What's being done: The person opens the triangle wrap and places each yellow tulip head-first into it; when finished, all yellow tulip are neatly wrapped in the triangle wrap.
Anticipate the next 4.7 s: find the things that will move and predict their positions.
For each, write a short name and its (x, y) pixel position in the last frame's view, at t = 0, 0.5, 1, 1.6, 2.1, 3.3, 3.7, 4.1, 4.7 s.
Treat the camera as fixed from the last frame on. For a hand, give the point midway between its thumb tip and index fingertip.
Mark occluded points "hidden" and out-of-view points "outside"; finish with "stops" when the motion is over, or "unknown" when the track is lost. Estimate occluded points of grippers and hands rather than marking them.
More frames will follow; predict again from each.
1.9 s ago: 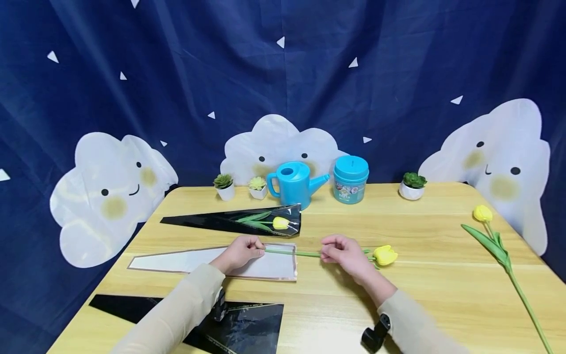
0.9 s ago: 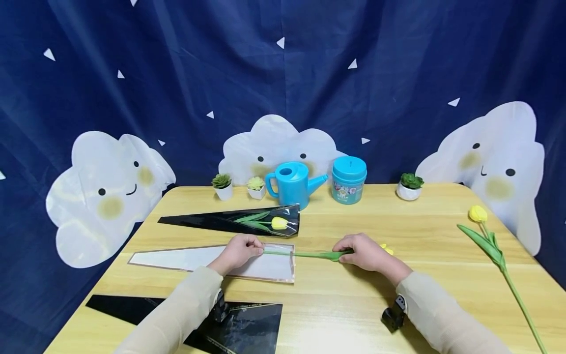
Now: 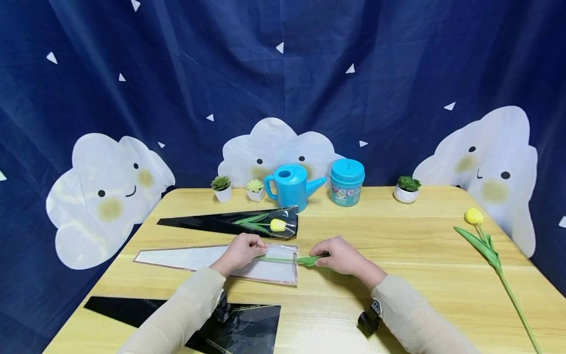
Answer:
yellow tulip with green leaves: (307, 261) (300, 263) (301, 265) (301, 267) (301, 268) (281, 263) (277, 262) stops
right hand: (311, 263) (301, 264) (308, 255) (325, 266) (331, 274) (311, 263) (305, 262) (308, 254) (319, 257)

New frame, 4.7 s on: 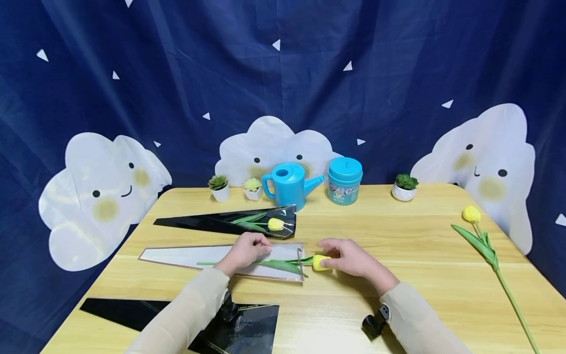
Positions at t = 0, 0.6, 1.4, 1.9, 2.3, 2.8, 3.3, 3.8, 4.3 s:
yellow tulip with green leaves: (274, 264) (272, 262) (266, 259) (265, 260) (262, 260) (260, 259) (257, 260) (255, 259) (253, 257)
right hand: (317, 256) (315, 258) (307, 256) (307, 257) (303, 256) (302, 257) (302, 257) (298, 255) (293, 253)

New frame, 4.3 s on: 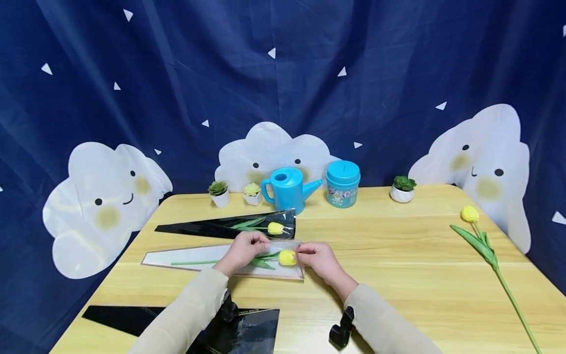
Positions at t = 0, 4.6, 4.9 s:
yellow tulip with green leaves: (493, 263) hidden (421, 235)
black triangular flower wrap: (210, 335) (195, 296) (200, 294)
left hand: (268, 247) (245, 291) (251, 291)

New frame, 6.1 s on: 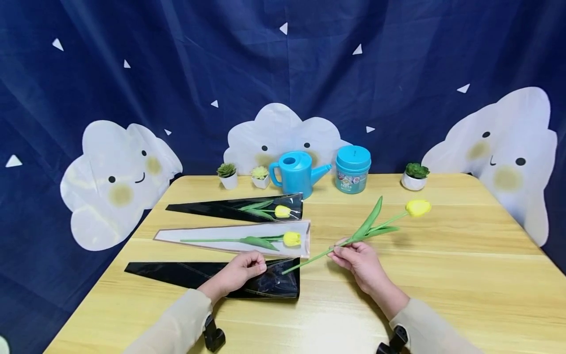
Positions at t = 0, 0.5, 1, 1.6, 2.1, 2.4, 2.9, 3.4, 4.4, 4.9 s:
yellow tulip with green leaves: (356, 237) (333, 253) (326, 256) (324, 264) (327, 261) (326, 262) (326, 261) (324, 260) (305, 274) (298, 276)
right hand: (334, 250) (310, 262) (300, 269) (310, 262) (326, 254) (331, 259) (331, 265) (331, 263) (312, 273) (310, 273)

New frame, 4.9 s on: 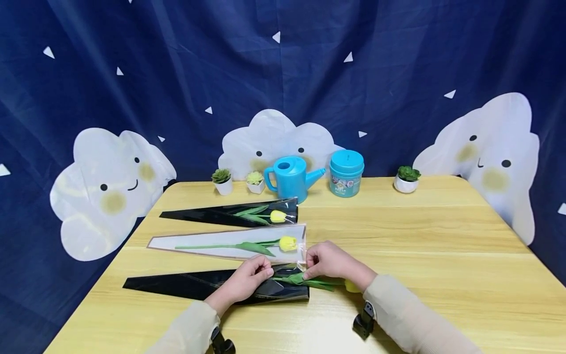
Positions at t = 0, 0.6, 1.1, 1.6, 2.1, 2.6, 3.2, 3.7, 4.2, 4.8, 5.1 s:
yellow tulip with green leaves: (294, 279) (295, 280) (295, 280) (287, 276) (281, 275) (279, 275) (277, 279) (277, 279) (272, 278) (266, 278) (262, 278)
black triangular flower wrap: (214, 283) (213, 283) (214, 283) (218, 280) (220, 277) (222, 276) stops
right hand: (306, 276) (321, 280) (327, 285) (317, 280) (306, 278) (305, 276) (326, 284) (332, 285) (323, 282) (314, 279) (308, 279)

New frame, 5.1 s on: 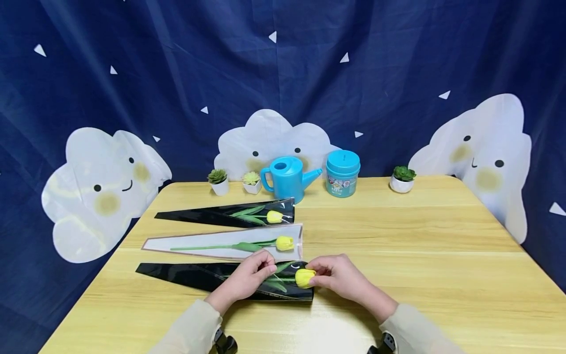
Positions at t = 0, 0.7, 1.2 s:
yellow tulip with green leaves: (259, 278) (252, 280) (246, 280)

